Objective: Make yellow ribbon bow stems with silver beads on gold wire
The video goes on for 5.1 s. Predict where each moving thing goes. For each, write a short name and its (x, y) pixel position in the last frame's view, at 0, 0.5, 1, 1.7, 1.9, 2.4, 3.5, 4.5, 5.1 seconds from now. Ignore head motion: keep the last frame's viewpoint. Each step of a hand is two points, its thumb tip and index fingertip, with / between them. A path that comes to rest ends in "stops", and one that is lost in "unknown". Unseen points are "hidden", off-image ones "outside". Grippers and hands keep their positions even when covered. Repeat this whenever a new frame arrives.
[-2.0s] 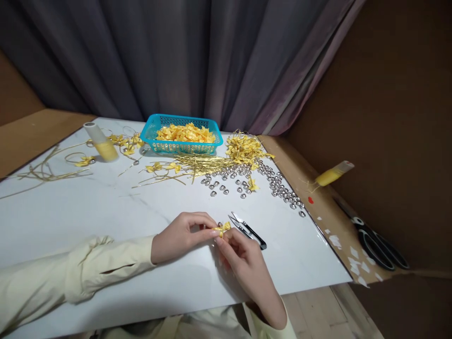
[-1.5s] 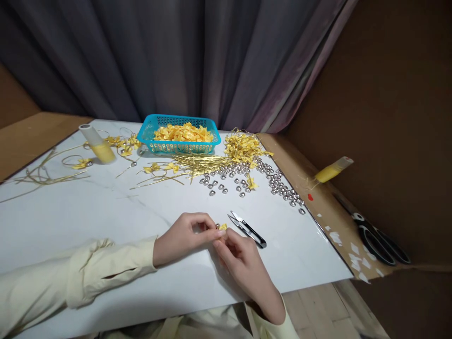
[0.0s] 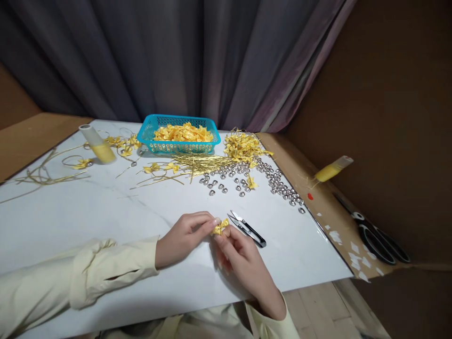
right hand: (217, 233)/(224, 249) (220, 232)/(225, 249) (222, 237)/(229, 249) (222, 235)/(225, 242) (224, 233)/(221, 241) (224, 237)/(232, 255) (239, 222)/(235, 232) (224, 235)/(231, 230) (232, 247)/(234, 249)

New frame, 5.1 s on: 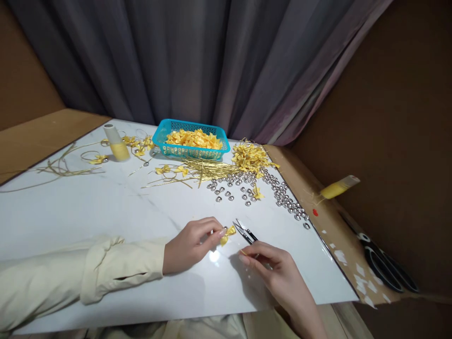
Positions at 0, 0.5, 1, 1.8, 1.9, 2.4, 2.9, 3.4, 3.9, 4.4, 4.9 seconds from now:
left hand: (223, 232)/(222, 245) (224, 233)/(221, 247) (225, 233)/(226, 244) (224, 229)/(226, 243) (225, 229)/(227, 243) (224, 227)/(230, 236) (226, 233)/(228, 244) (227, 237)/(230, 242) (228, 234)/(227, 239) (227, 230)/(220, 225) (228, 234)/(228, 233)
right hand: (238, 255)/(240, 258) (251, 243)/(249, 244) (234, 248)/(235, 252) (227, 244)/(219, 240) (227, 243)/(219, 239) (228, 243)/(221, 243) (228, 242)/(224, 252) (230, 242)/(225, 253) (230, 241)/(225, 253) stops

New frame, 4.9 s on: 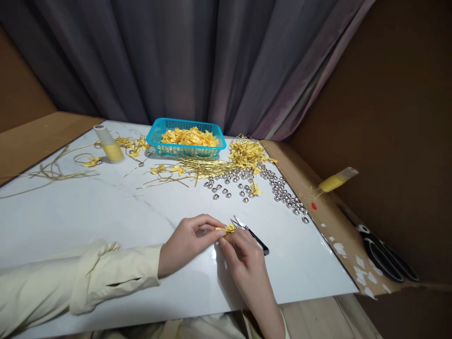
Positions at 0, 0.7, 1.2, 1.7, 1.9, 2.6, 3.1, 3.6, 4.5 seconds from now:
yellow ribbon bow with silver bead on gold wire: (227, 229) (225, 228) (219, 232) stops
left hand: (224, 232)/(225, 230) (223, 232)/(221, 230) (221, 236)/(222, 235) (222, 238)/(222, 234) (222, 239)/(220, 233) (221, 240)/(217, 234) stops
right hand: (227, 239)/(221, 248) (231, 237)/(235, 236) (232, 241)/(224, 234) (233, 232)/(227, 219) (233, 230)/(229, 217) (238, 242)/(225, 223) (233, 237)/(237, 237) (231, 245)/(232, 251) (229, 245)/(220, 242)

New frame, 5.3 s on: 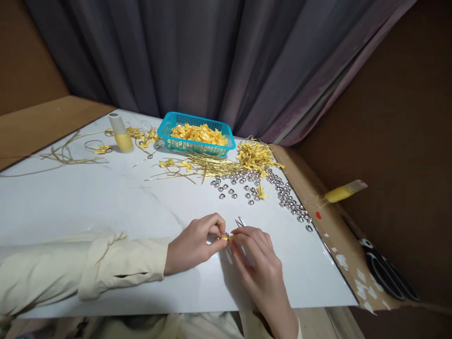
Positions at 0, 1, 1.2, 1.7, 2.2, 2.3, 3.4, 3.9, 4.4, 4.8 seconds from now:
yellow ribbon bow with silver bead on gold wire: (226, 237) (229, 245) (229, 245) (230, 248) stops
left hand: (225, 241)/(222, 237) (225, 247)/(224, 243) (227, 248)/(224, 244) (230, 251)/(225, 245) (229, 251)/(225, 246) (229, 248)/(224, 244) (224, 249)/(223, 245) stops
right hand: (237, 242)/(230, 243) (239, 245)/(235, 255) (240, 243)/(236, 257) (236, 242)/(231, 255) (240, 246)/(232, 253) stops

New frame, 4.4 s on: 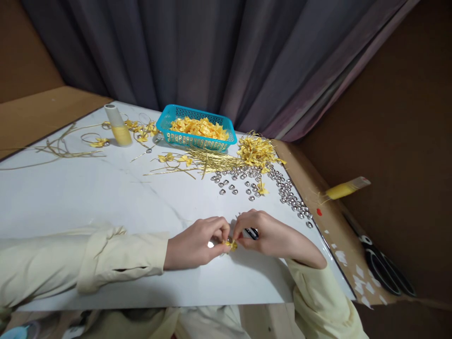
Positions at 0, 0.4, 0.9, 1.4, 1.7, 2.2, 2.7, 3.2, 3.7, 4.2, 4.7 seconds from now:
right hand: (242, 241)/(232, 245) (242, 240)/(233, 247) (242, 237)/(237, 241) (236, 246)/(236, 247) (237, 244)/(238, 247) (242, 246)/(237, 240) (240, 241)/(235, 241) (240, 242)/(236, 241) (241, 242)/(239, 238) (240, 243)/(239, 237) (238, 245)/(237, 242)

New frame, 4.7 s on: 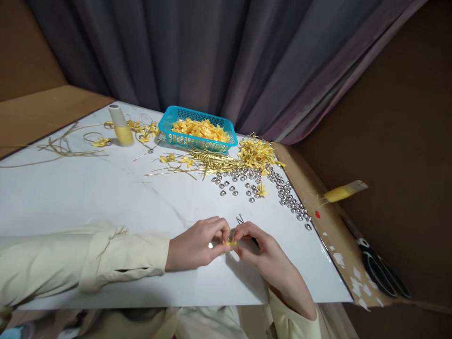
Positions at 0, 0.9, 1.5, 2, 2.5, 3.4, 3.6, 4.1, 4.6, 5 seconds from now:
right hand: (238, 246)/(237, 243) (238, 245)/(238, 241) (241, 247)/(240, 244) (245, 240)/(244, 243) (240, 244)/(241, 246) (239, 250)/(235, 253) (239, 249)/(236, 254) (242, 245)/(239, 245) (242, 243)/(235, 240) (241, 245)/(232, 247)

